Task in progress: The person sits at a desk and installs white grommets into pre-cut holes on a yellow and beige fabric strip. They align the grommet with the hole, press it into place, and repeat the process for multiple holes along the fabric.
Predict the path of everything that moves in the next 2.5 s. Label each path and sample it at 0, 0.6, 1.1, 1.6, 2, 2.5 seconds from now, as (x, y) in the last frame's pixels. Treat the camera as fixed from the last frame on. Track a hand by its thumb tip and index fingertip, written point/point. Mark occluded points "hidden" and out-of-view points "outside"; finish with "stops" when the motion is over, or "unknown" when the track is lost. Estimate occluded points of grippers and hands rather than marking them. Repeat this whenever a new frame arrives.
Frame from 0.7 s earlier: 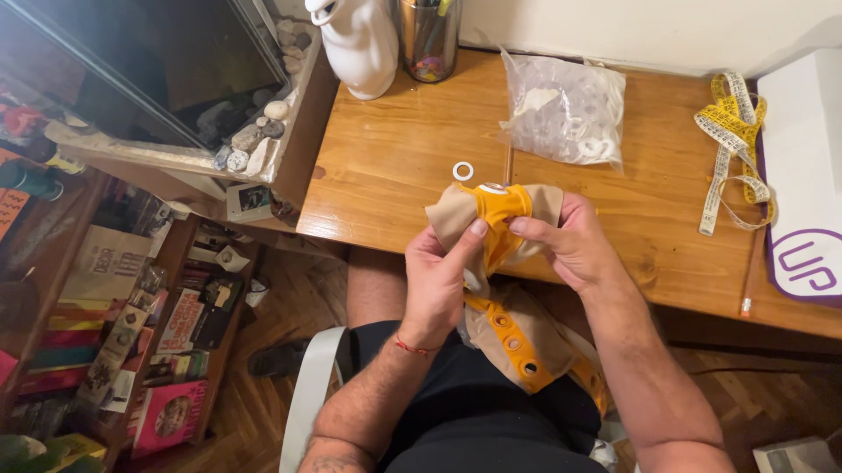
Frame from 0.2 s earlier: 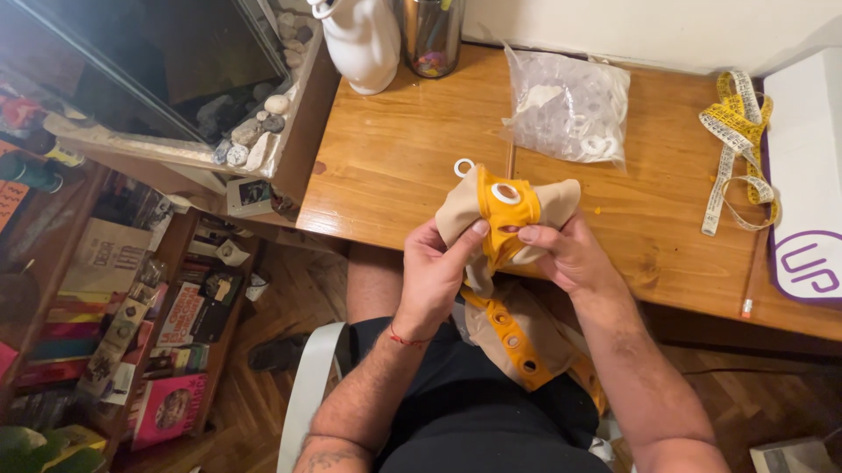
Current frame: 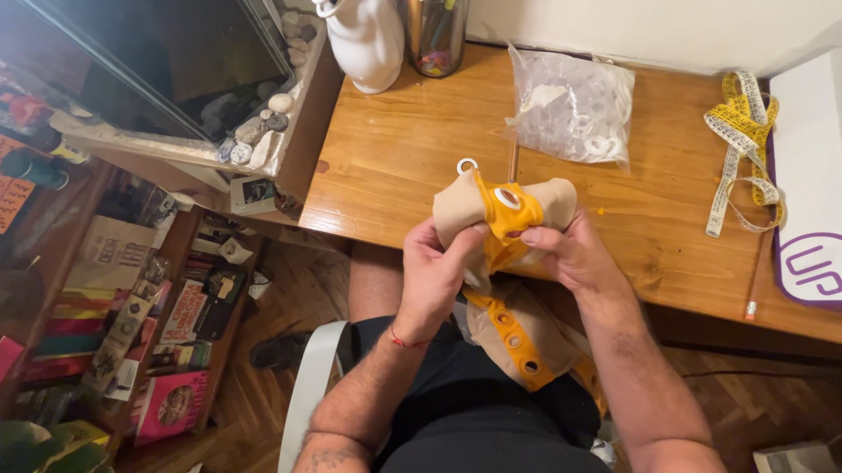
yellow and beige fabric strip: (501, 248) (500, 256) (505, 257) (509, 254) (507, 256) (514, 262)
left hand: (489, 221)/(484, 223) (516, 212)/(501, 219) (508, 224)/(497, 223) (520, 225)/(505, 216) (506, 215)/(499, 226) (512, 234)/(498, 238)

